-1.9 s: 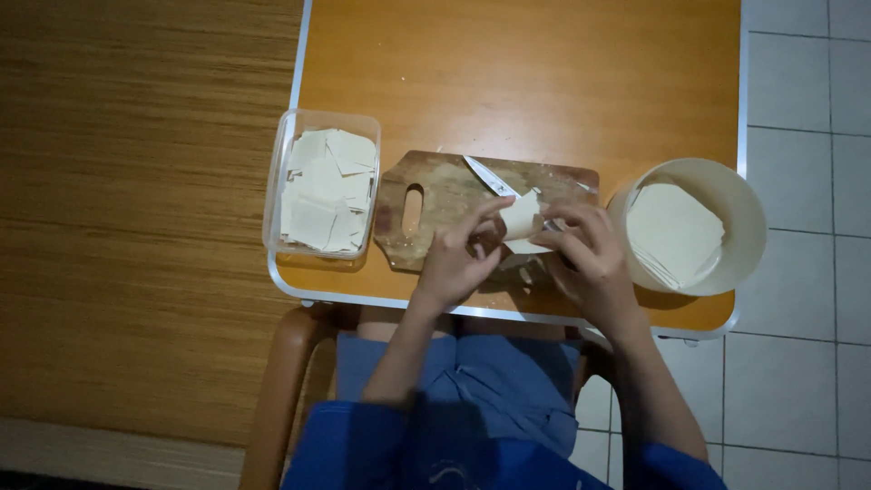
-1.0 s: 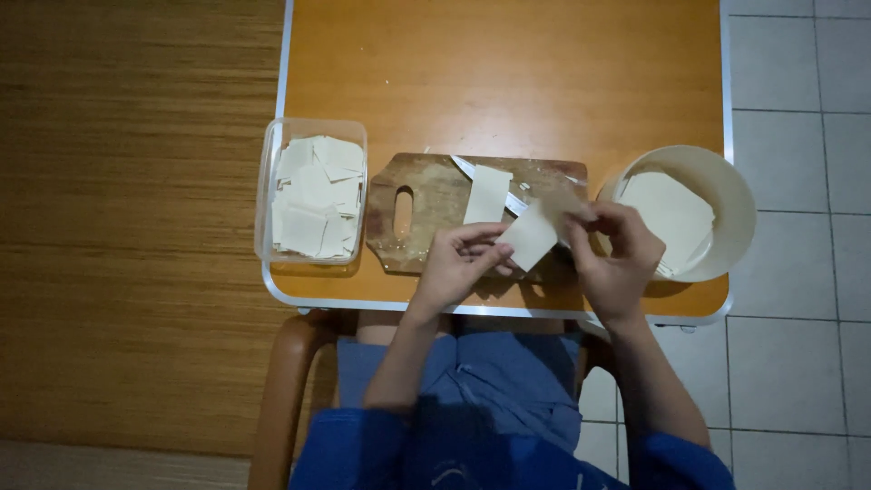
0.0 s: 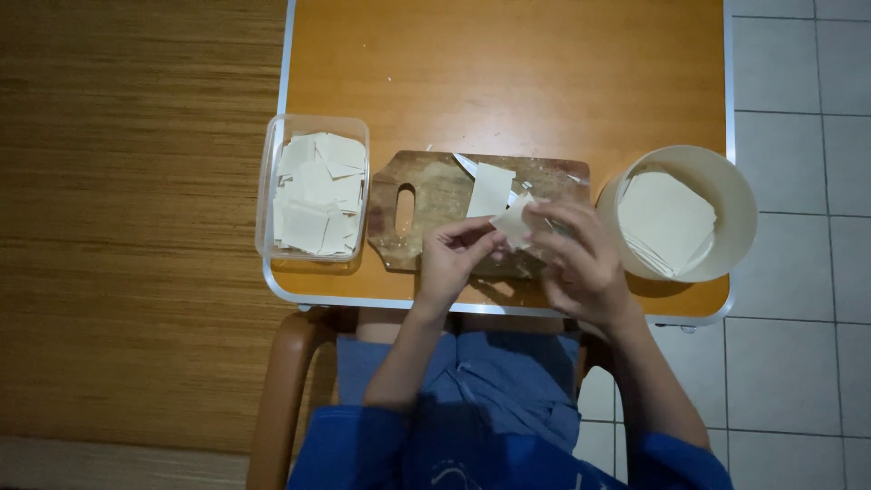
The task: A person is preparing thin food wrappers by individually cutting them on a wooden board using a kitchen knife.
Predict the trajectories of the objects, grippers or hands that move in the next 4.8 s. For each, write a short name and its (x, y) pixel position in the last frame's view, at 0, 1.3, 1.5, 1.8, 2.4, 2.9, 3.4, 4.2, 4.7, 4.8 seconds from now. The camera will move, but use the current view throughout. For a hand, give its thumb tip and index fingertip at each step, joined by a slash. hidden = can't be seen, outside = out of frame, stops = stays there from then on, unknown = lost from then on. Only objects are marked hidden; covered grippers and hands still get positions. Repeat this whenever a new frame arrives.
kitchen knife with dark handle: (519, 203) (546, 189) (546, 210) (533, 207) (546, 214) (557, 207) (556, 183) (544, 183) stops
pale wrapper strip: (514, 222) (427, 174) (422, 168) (431, 174) (501, 205) (498, 207) (402, 174) (303, 191) stops
left hand: (503, 237)/(501, 219) (428, 193)/(420, 188) (421, 193)/(418, 176) (429, 197)/(418, 180) (491, 220)/(460, 201) (487, 220)/(453, 208) (390, 197)/(369, 182) (310, 201)/(279, 184) (477, 238)/(474, 215) (473, 237)/(474, 212)
right hand: (542, 250)/(521, 235) (576, 226)/(591, 205) (585, 243)/(597, 227) (577, 245)/(591, 221) (575, 241)/(585, 216) (592, 237)/(605, 214) (587, 224)/(598, 206) (548, 215)/(575, 214) (547, 216)/(568, 179) (548, 212)/(569, 179)

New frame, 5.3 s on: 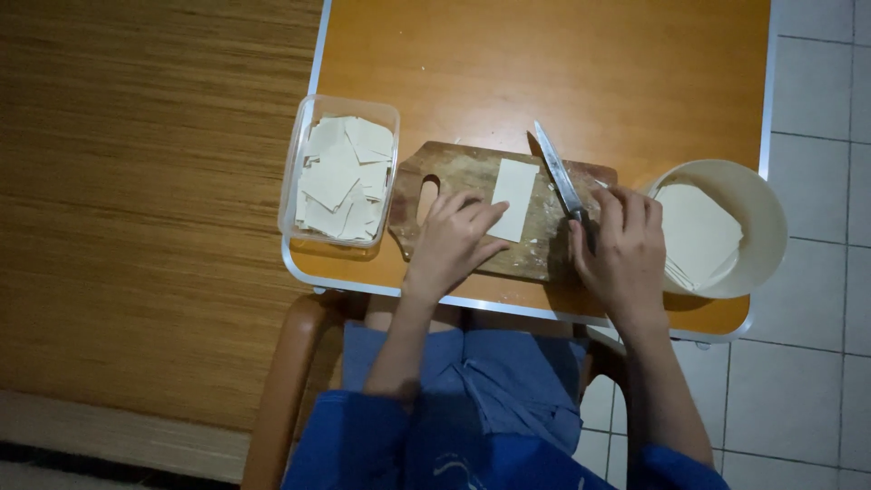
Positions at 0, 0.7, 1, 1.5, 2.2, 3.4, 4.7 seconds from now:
pale wrapper strip: (512, 200) (512, 193) (500, 208) (523, 243) (557, 243) (548, 240) (545, 232)
left hand: (507, 244)/(506, 208) (512, 233)/(511, 227) (486, 210)/(486, 203) (501, 229)/(504, 222) (535, 240)/(533, 231) (525, 238)/(511, 216) (523, 236)/(507, 220)
right hand: (574, 221)/(595, 192) (579, 222)/(596, 197) (548, 245)/(561, 219) (539, 256)/(542, 215) (552, 254)/(558, 220) (553, 244)/(547, 222) (537, 263)/(567, 196)

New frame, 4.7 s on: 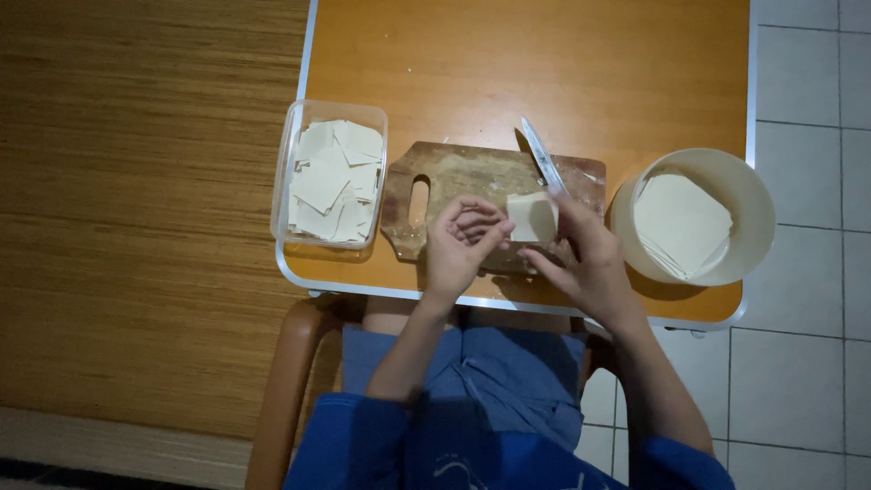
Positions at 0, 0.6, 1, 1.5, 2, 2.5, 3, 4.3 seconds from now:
kitchen knife with dark handle: (557, 186) (557, 186) (557, 186) (557, 186) (557, 186) (557, 186) (559, 186) (547, 212)
pale wrapper strip: (532, 218) (539, 228) (539, 228) (535, 227) (535, 224) (511, 209) (441, 163) (509, 203)
left hand: (512, 225)/(496, 210) (519, 231)/(512, 208) (516, 232)/(514, 213) (520, 232)/(512, 214) (518, 222)/(510, 202) (495, 213)/(469, 193) (441, 187)/(423, 175) (498, 223)/(467, 203)
right hand: (527, 251)/(552, 182) (526, 253)/(544, 198) (526, 247)/(544, 201) (521, 248)/(545, 205) (536, 237)/(552, 197) (557, 218)/(570, 190) (568, 229)/(585, 216) (571, 244)/(585, 217)

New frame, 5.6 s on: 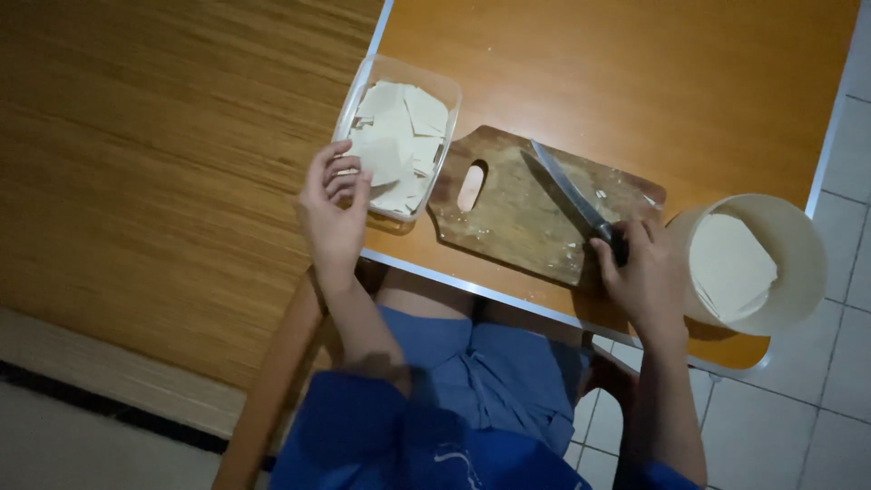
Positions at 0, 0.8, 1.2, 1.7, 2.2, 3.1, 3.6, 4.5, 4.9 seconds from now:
pale wrapper strip: (378, 158) (400, 181) hidden hidden hidden hidden hidden hidden hidden
full square wrapper sheet: hidden (733, 254) (733, 254) (730, 257) (733, 255) (782, 255) (617, 245) (607, 230) (594, 224)
left hand: (364, 176)/(347, 147) (378, 164)/(359, 146) (508, 194)/(503, 184) (585, 241)/(583, 228) (572, 234)/(574, 221) (570, 236)/(573, 215) (574, 254)/(579, 234) (579, 255)/(590, 245) (564, 239)/(581, 244)
right hand: (592, 241)/(615, 232) (595, 240)/(621, 226) (717, 261)/(745, 242) (683, 286)/(736, 255) (679, 290)/(730, 234) (811, 268)/(805, 266) (638, 232)/(647, 227) (607, 251)/(604, 249) (585, 252)/(579, 255)

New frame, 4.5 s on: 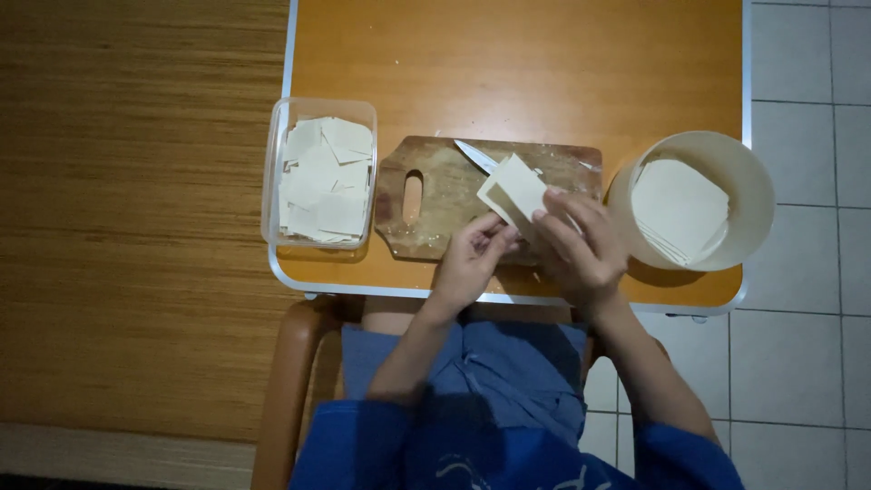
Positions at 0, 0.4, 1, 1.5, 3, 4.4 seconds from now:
full square wrapper sheet: (519, 195) (506, 192) (498, 194) (521, 220) (512, 197) (534, 229)
left hand: (519, 225)/(528, 213) (500, 214)/(518, 214) (492, 198)/(489, 187) (504, 213)/(505, 196) (506, 209)/(496, 181) (519, 233)/(529, 217)
right hand: (537, 214)/(533, 214) (518, 221)/(512, 226) (510, 246)/(497, 229) (548, 218)/(546, 202) (514, 225)/(519, 204) (547, 214)/(556, 196)

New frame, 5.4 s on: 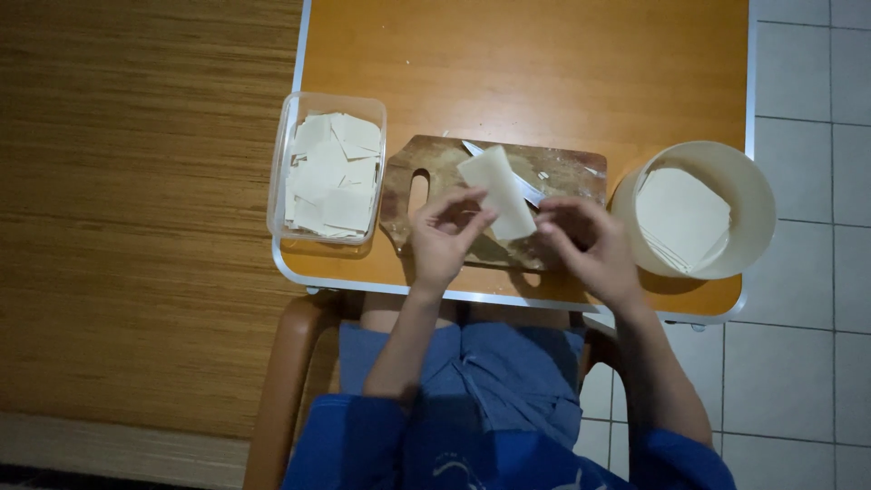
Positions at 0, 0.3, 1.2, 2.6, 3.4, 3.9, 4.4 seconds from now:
kitchen knife with dark handle: (535, 197) (534, 197) (565, 229) (545, 212) (553, 217) (548, 217) (542, 216)
full square wrapper sheet: (497, 192) (443, 166) (420, 164) (483, 196) (495, 205) (492, 205) (483, 203)
left hand: (497, 212)/(487, 188) (444, 188)/(423, 164) (425, 186)/(399, 161) (489, 212)/(478, 199) (513, 229)/(503, 215) (508, 224)/(501, 212) (499, 225)/(493, 212)
right hand: (535, 230)/(535, 205) (549, 226)/(559, 198) (605, 268)/(615, 238) (576, 236)/(582, 210) (578, 239)/(584, 211) stops

